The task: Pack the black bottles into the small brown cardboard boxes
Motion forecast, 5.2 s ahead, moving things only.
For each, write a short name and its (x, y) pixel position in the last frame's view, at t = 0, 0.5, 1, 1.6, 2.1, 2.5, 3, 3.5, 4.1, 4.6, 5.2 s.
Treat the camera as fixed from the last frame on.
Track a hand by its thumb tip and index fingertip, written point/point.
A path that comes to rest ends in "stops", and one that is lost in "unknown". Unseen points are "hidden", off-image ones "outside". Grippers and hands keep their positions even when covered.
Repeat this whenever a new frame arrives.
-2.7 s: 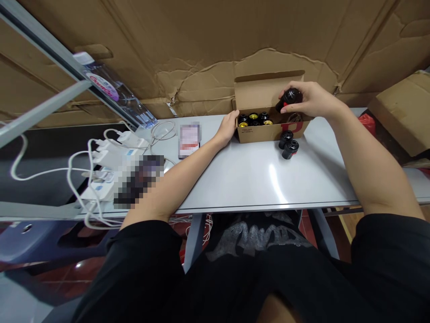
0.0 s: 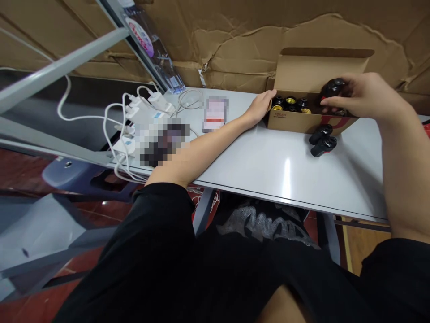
black bottle: hidden (332, 95) (337, 93) (316, 110) (316, 111) hidden hidden hidden hidden hidden (316, 115)
black bottle: (320, 135) (320, 135) (320, 135) (320, 135) (320, 135) (320, 135) (303, 132) (306, 104) (297, 103) (305, 103) (337, 79)

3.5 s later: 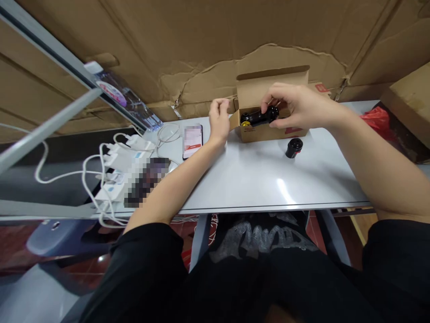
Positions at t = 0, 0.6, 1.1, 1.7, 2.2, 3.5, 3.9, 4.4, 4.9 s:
black bottle: (265, 116) (257, 117) (266, 115) (288, 89) (287, 92) (286, 90) (285, 106) (281, 113) (281, 113)
left hand: (225, 96)/(228, 105) (253, 130)/(254, 109) (251, 125)/(249, 104) (239, 112)/(236, 110) (240, 110)/(240, 114) stops
right hand: (265, 129)/(255, 116) (253, 125)/(247, 111) (258, 130)/(262, 120) (281, 102)/(284, 94) (283, 97)/(285, 97) (270, 100)/(271, 93) (275, 112)/(273, 104) (277, 115)/(271, 111) (277, 113)/(274, 109)

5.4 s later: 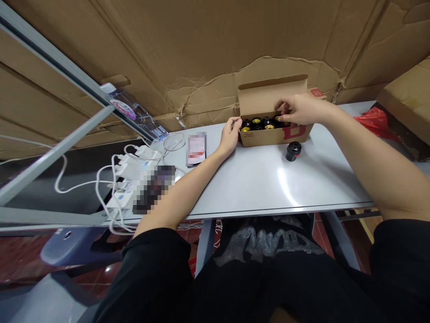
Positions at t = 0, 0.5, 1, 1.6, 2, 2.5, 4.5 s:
black bottle: (293, 151) (293, 151) (293, 151) (272, 137) (289, 106) (284, 96) (299, 103)
right hand: (278, 121)/(273, 111) (278, 126)/(270, 106) (284, 141)/(291, 129) (269, 145)/(270, 142) (276, 109)/(282, 111) (277, 104)/(276, 95) (291, 110)/(291, 107)

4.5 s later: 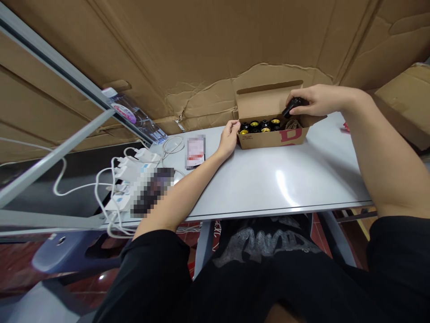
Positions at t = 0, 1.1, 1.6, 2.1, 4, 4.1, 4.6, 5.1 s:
black bottle: (294, 107) (294, 112) (293, 112) (292, 113) (288, 113) (290, 112) (290, 114) (286, 114)

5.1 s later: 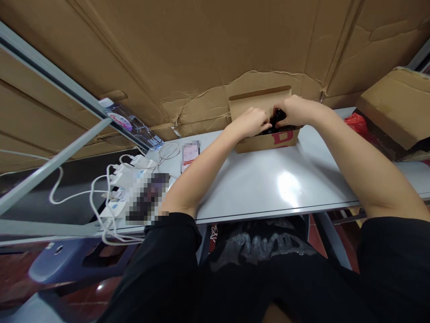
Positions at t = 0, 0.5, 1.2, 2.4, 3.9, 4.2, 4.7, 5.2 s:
small brown cardboard box with red logo: (265, 134) (265, 134) (265, 134) (264, 130) (260, 138) (258, 139) (257, 139) (239, 140)
left hand: (267, 126)/(260, 131) (267, 124)/(262, 127) (230, 101)/(223, 101) (237, 130)/(231, 121) (240, 139)/(236, 121) (238, 138)/(242, 129) (244, 143)/(247, 131) (239, 147)/(238, 129)
right hand: (277, 126)/(275, 120) (278, 128)/(276, 122) (281, 125)/(279, 123) (296, 108)/(302, 103) unknown

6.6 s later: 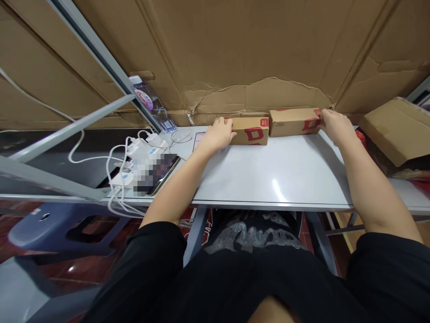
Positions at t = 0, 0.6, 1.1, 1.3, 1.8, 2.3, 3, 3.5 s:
small brown cardboard box with red logo: (243, 131) (237, 122) (239, 118) stops
small brown cardboard box with red logo: (295, 122) (291, 122) (292, 123) (291, 124) (278, 140) (259, 140) (263, 134) (266, 132)
left hand: (234, 133)/(230, 126) (227, 126)/(227, 117) (274, 128)/(275, 107) (280, 129)/(279, 113) (261, 147)/(263, 129) (242, 140)/(243, 129) (245, 130)/(245, 122) (244, 109)/(239, 109)
right hand: (320, 126)/(320, 123) (312, 129)/(314, 124) (311, 120)/(314, 110) (315, 116)/(317, 112) (295, 127)/(296, 128) (282, 140)/(279, 128) (282, 134)/(284, 117) (282, 133)/(287, 114)

